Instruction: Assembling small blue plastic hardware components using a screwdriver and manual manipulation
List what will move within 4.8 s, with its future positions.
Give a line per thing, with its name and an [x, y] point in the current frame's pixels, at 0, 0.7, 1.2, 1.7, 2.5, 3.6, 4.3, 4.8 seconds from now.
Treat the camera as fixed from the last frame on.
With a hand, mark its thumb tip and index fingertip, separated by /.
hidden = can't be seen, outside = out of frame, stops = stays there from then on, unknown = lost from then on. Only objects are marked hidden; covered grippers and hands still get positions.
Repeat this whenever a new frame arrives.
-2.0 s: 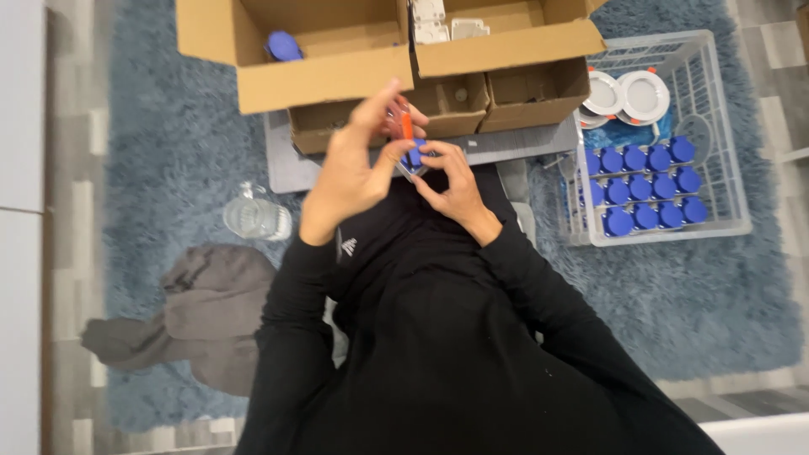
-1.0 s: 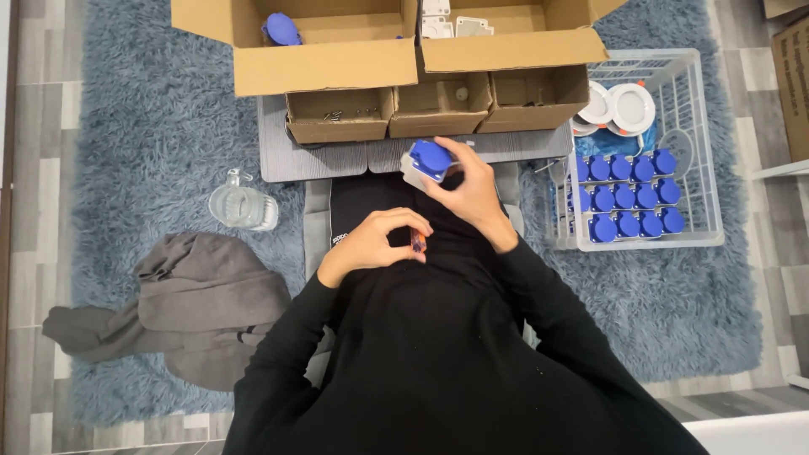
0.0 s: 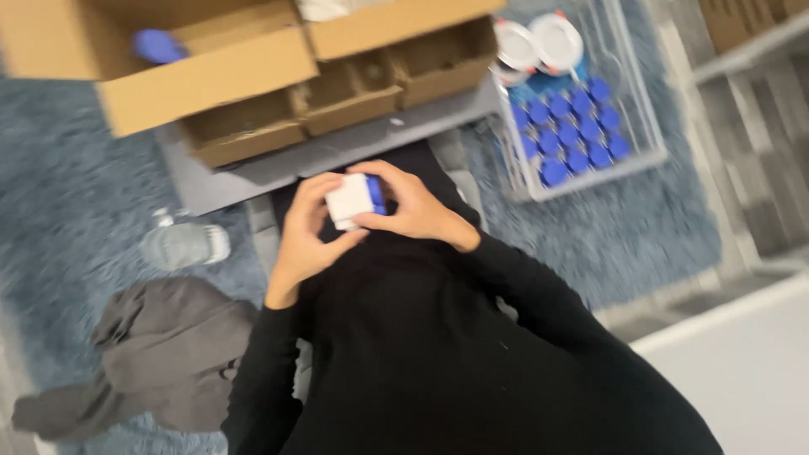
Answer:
assembled blue and white socket: [355, 200] [360, 195] [362, 195] [363, 198] [364, 198] [364, 198] [414, 185] [618, 134]
left hand: [369, 231]/[343, 182] [364, 224]/[342, 176] [363, 220]/[344, 174] [353, 217]/[330, 164] [367, 224]/[346, 172] [370, 225]/[351, 175] [375, 218]/[361, 178] [371, 209]/[368, 181]
right hand: [357, 222]/[353, 170] [377, 201]/[367, 158] [374, 217]/[363, 176] [369, 218]/[364, 170] [371, 212]/[364, 170] [373, 217]/[366, 170] [417, 208]/[419, 164] [613, 143]/[626, 118]

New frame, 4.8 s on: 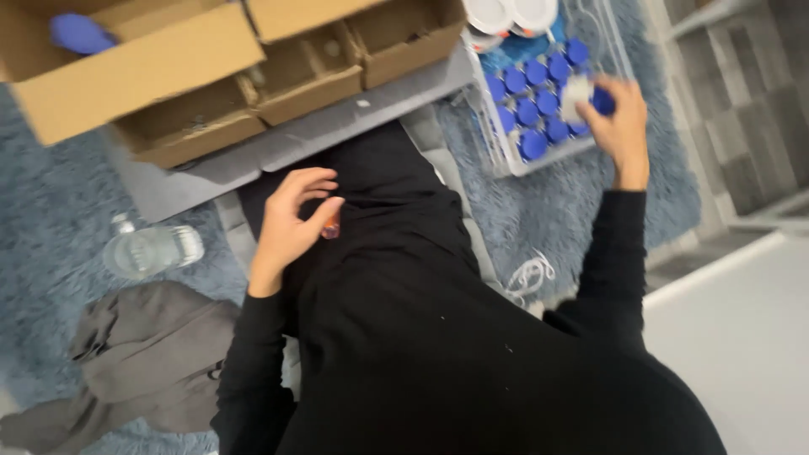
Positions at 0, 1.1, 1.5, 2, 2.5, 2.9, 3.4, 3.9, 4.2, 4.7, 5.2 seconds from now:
assembled blue and white socket: [587, 99] [541, 133] [541, 129] [544, 151] stops
blue socket cap with black insert: [82, 34] [82, 34] [109, 38] outside [172, 137] [283, 177] [293, 170] [298, 166] [298, 156] stops
thin black gasket: hidden hidden hidden hidden hidden hidden hidden [381, 47] [376, 92] [335, 151] [322, 179]
left hand: [337, 204]/[331, 175] [143, 38]/outside [114, 52]/[107, 30] outside [221, 121]/[197, 103] [306, 194]/[289, 132] [327, 185]/[294, 132] [328, 174]/[295, 137] [329, 165]/[293, 139] [333, 169]/[299, 138] [308, 186]/[307, 183]
right hand: [582, 108]/[593, 81] [528, 129]/[531, 124] [527, 122]/[533, 117] [515, 55]/[512, 36] [369, 45]/[386, 65] [359, 47]/[387, 54] [366, 41]/[371, 43] [385, 38]/[365, 29] [399, 87]/[382, 70] [353, 152]/[348, 142] [340, 173]/[334, 166]

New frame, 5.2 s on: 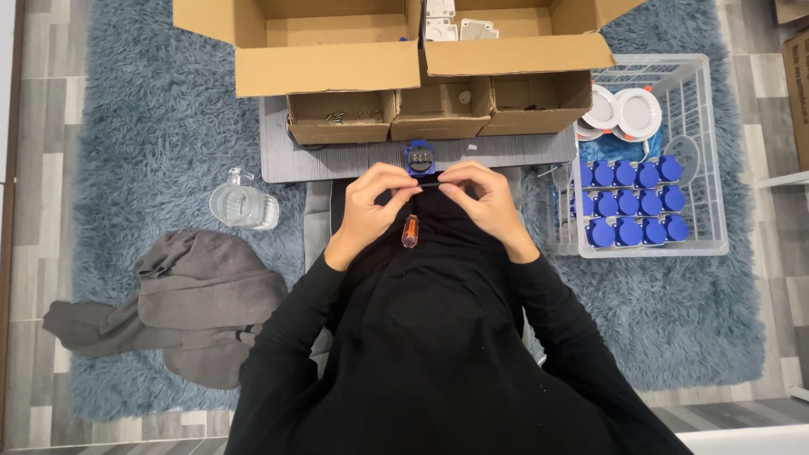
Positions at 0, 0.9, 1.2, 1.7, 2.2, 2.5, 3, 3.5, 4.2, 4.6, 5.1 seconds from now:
thin black gasket: [429, 185] [429, 188] [429, 179] [426, 165] [426, 162] [428, 163] [428, 164] [427, 165] [430, 174] stops
left hand: [417, 186]/[419, 183] [418, 185]/[419, 186] [415, 179]/[417, 180] [415, 170]/[417, 170] [417, 168]/[420, 168] [417, 168]/[420, 168] [419, 171]/[416, 172] [436, 176]/[415, 147] [433, 183]/[415, 150] stops
right hand: [442, 186]/[441, 178] [440, 187]/[439, 182] [441, 179]/[438, 174] [440, 166]/[437, 165] [439, 162]/[437, 160] [441, 162]/[438, 159] [442, 168]/[440, 169] [440, 171]/[438, 172] [444, 159]/[443, 154] stops

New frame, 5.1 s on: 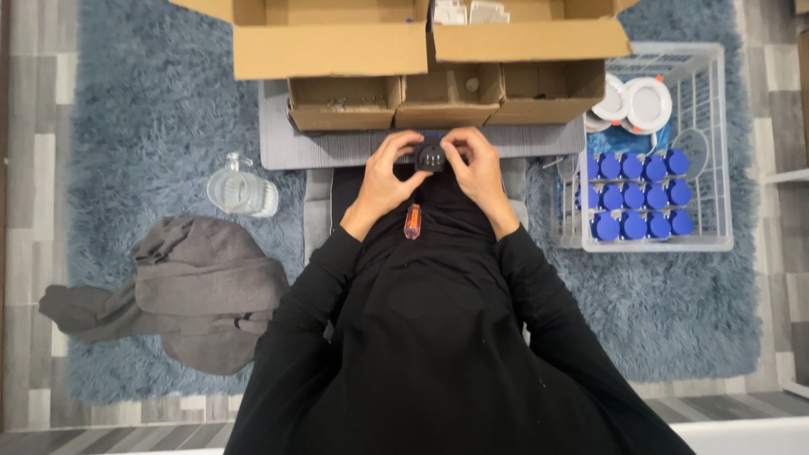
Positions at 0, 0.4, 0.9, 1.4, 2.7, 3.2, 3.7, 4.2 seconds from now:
blue socket cap with black insert: [430, 153] [430, 153] [430, 154] [430, 156] [412, 171] [406, 163] [379, 158] [416, 191]
thin black gasket: [430, 159] [430, 160] [430, 161] [430, 162] [412, 177] [406, 169] hidden hidden
white plastic socket housing: [489, 13] hidden hidden hidden outside outside [458, 149] [428, 179]
left hand: [430, 170]/[420, 135] [431, 169]/[420, 134] [429, 173]/[417, 137] [432, 172]/[415, 134] [392, 164]/[389, 172] [387, 161]/[390, 160] [385, 179]/[361, 143] [429, 209]/[422, 174]
right hand: [445, 144]/[445, 140] [444, 144]/[444, 141] [444, 148]/[445, 142] [442, 146]/[443, 140] [493, 1]/outside outside [458, 184]/[458, 124] [417, 210]/[415, 161]

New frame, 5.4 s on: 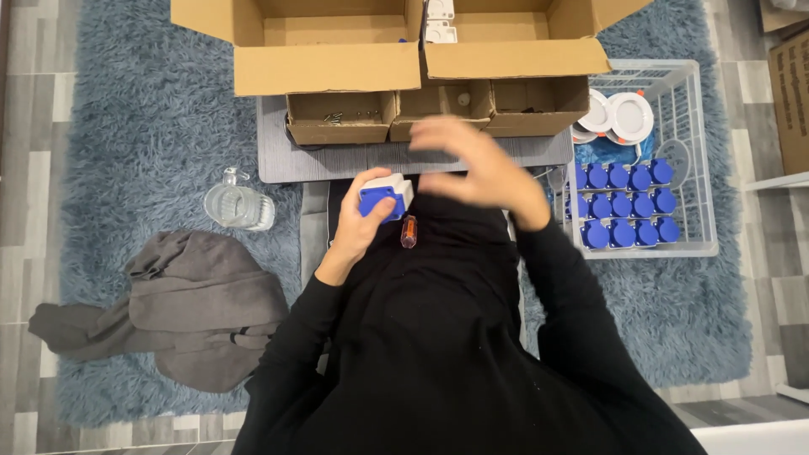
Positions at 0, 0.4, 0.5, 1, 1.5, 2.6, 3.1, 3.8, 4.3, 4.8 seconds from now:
orange-handled screwdriver: [408, 231] [408, 231] [408, 231] [408, 231] [408, 231] hidden hidden [414, 223] [507, 212] [457, 103]
blue socket cap with black insert: [379, 202] [378, 209] [378, 210] [376, 209] [364, 205] [413, 239] [432, 242] [403, 167] [408, 159] [413, 159]
white plastic socket housing: [397, 191] [398, 199] [398, 200] [399, 200] [389, 195] [410, 215] [424, 218] [394, 182] [403, 177] [410, 178]
small white round plug: [463, 99] [452, 122] [448, 129] [435, 157] [423, 181] [432, 205] hidden hidden hidden hidden
left hand: [396, 198]/[388, 170] [392, 198]/[389, 182] [391, 200]/[388, 183] [387, 198]/[388, 183] [370, 190]/[378, 178] [439, 243]/[410, 202] [446, 239]/[432, 209] [420, 184]/[402, 149] [428, 175]/[402, 146] [431, 183]/[413, 140]
right hand: [421, 181]/[411, 146] [414, 112]/[433, 109] [411, 102]/[440, 106] [425, 109]/[426, 103] [426, 191]/[419, 175] [427, 212]/[431, 209] [440, 195]/[435, 212] [413, 227]/[408, 216] [488, 220]/[487, 207] [448, 107]/[476, 75]

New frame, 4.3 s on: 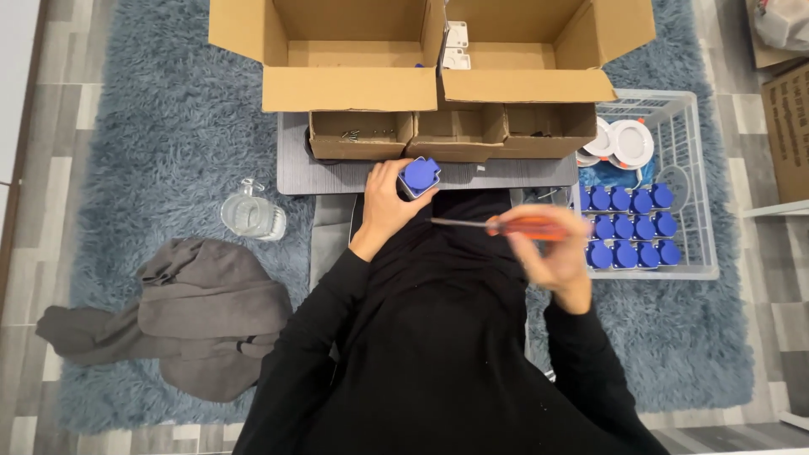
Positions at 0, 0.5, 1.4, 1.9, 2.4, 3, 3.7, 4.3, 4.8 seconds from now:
orange-handled screwdriver: [521, 227] [477, 122] [453, 116] [517, 117] [523, 120] [534, 131] [551, 107] [496, 103] [478, 92]
small metal screw: hidden hidden hidden [380, 134] [383, 130] [383, 139] [449, 173] [447, 166] [445, 167]
left hand: [438, 191]/[414, 161] [441, 198]/[425, 156] [440, 197]/[424, 155] [381, 138]/[375, 111] [382, 135]/[387, 125] [384, 136]/[387, 131] [442, 200]/[434, 160] [441, 197]/[429, 177] [440, 197]/[429, 176]
right hand: [499, 235]/[499, 223] [466, 126]/[495, 97] [445, 118]/[459, 78] [531, 116]/[571, 80] [539, 118]/[579, 85] [554, 134]/[599, 100] [537, 108]/[595, 66] [488, 109]/[510, 56] [447, 107]/[468, 49]

